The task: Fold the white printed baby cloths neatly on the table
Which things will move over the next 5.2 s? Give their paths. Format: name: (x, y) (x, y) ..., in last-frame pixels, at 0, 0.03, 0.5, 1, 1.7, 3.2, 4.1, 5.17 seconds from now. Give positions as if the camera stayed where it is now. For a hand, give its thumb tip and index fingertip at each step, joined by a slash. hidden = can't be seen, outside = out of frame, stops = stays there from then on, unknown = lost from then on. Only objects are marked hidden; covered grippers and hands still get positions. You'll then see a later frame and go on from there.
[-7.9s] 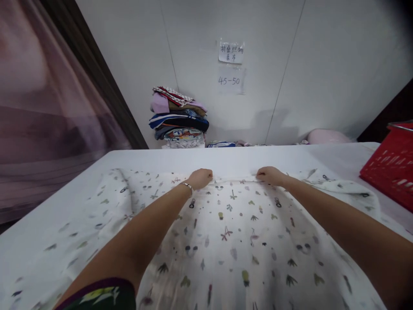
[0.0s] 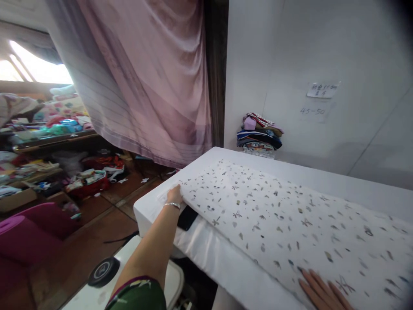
white printed baby cloth: (316, 228) (315, 230) (336, 239) (356, 250) (398, 275) (338, 242) (347, 256) (374, 260)
left hand: (180, 183)/(179, 182) (180, 182)/(179, 182) (185, 175)/(183, 176) unknown

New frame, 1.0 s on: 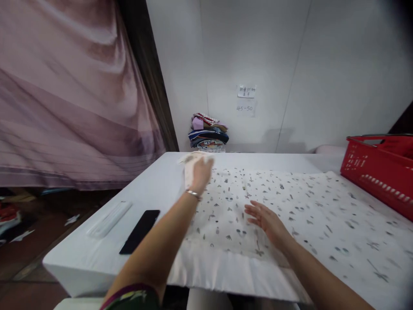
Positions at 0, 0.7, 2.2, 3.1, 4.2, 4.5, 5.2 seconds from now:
white printed baby cloth: (275, 204) (292, 209) (269, 203) (275, 211) (284, 206) (289, 209) (290, 211)
right hand: (259, 206)/(252, 202) (291, 227)/(287, 219) (275, 173)/(275, 171) (284, 193)/(284, 197) (296, 233)/(293, 221) (300, 233)/(297, 217) (293, 234)/(296, 235)

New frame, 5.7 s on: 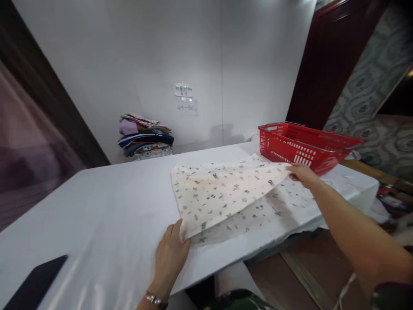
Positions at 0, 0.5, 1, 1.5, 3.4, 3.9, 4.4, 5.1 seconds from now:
white printed baby cloth: (239, 194) (242, 189) (240, 191) (246, 189) (185, 168) (166, 141) (184, 192) (187, 205)
left hand: (184, 237)/(182, 220) (202, 228)/(204, 221) (209, 235)/(206, 228) (194, 228)/(195, 219) (71, 108)/(70, 118) (12, 111)/(28, 111) (81, 267)/(95, 260) (107, 252)/(109, 248)
right hand: (286, 168)/(287, 169) (312, 186)/(312, 187) (315, 192)/(318, 194) (316, 189)/(315, 189) unknown

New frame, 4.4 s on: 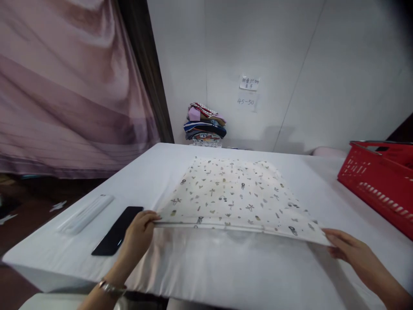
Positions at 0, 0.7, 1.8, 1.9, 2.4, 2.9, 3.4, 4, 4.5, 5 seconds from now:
white printed baby cloth: (236, 194) (234, 209) (235, 195) (234, 196) (234, 198) (237, 193) (233, 197) stops
left hand: (152, 224)/(159, 222) (167, 219)/(168, 215) unknown
right hand: (325, 238)/(320, 235) (316, 237)/(310, 235) (275, 180)/(271, 179) (281, 177)/(279, 178) (276, 176)/(278, 178) (265, 184)/(261, 185) (278, 176)/(278, 177) (281, 171)/(282, 170) (280, 171)/(280, 173) (283, 171)/(283, 173)

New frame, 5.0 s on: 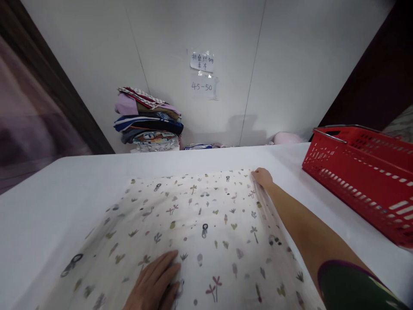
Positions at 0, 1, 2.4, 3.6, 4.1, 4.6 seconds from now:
white printed baby cloth: (196, 232) (191, 260) (191, 260) (199, 239) stops
left hand: (175, 289)/(179, 267) outside/(149, 308) (108, 277)/(111, 258) (130, 182)/(130, 178) (130, 180)/(133, 181) (164, 178)/(163, 180)
right hand: (253, 173)/(254, 175) (261, 247)/(259, 222) (218, 268)/(217, 239) unknown

